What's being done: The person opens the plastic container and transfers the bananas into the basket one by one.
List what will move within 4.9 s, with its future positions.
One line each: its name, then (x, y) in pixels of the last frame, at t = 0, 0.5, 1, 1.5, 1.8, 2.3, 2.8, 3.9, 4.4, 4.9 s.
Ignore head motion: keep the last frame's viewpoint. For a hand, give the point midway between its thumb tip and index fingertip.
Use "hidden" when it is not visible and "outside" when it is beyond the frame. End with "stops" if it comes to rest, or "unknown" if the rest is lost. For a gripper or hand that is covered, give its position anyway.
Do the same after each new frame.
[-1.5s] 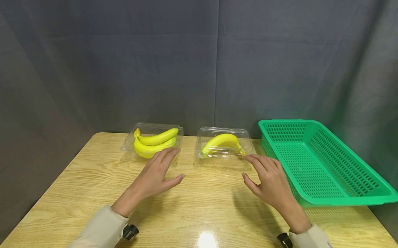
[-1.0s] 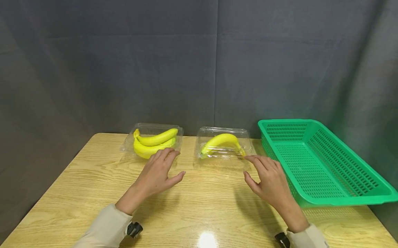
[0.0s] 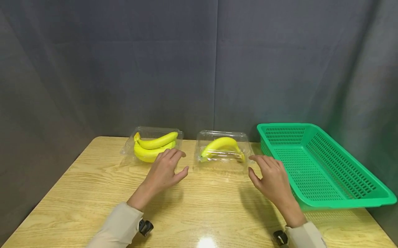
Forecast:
left hand: (188, 160) (189, 159) (190, 158) (191, 159) (192, 159) (194, 158) (197, 159) (200, 157) stops

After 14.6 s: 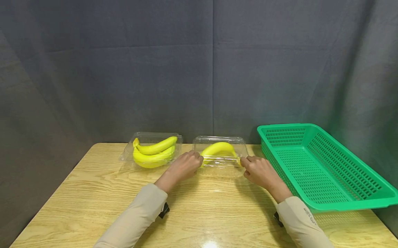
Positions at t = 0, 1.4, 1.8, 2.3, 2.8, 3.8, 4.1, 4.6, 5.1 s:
left hand: (198, 160) (199, 159) (198, 158) (197, 154) (196, 151) (196, 144) (196, 140) (195, 136) (195, 131)
right hand: (245, 164) (247, 161) (247, 160) (246, 156) (246, 152) (248, 144) (248, 142) (249, 136) (249, 131)

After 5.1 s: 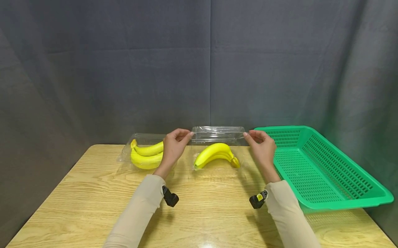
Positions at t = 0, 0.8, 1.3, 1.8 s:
left hand: (193, 133) (192, 129) (190, 125) (189, 122)
right hand: (245, 133) (245, 129) (248, 124) (248, 120)

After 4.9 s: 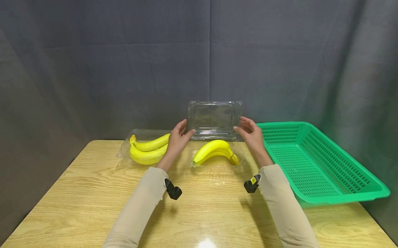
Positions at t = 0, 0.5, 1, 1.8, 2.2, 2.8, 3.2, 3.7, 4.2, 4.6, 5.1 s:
yellow banana bunch: (215, 149) (215, 149) (215, 149) (215, 149) (215, 149) (216, 149) (216, 149) (215, 150) (215, 147) (214, 145) (214, 141)
left hand: (192, 124) (191, 132) (192, 141) (196, 151) (196, 152) stops
right hand: (236, 122) (232, 129) (228, 136) (225, 142) (223, 143) (222, 144) (222, 144) (223, 145) (224, 143) (225, 141) (225, 137)

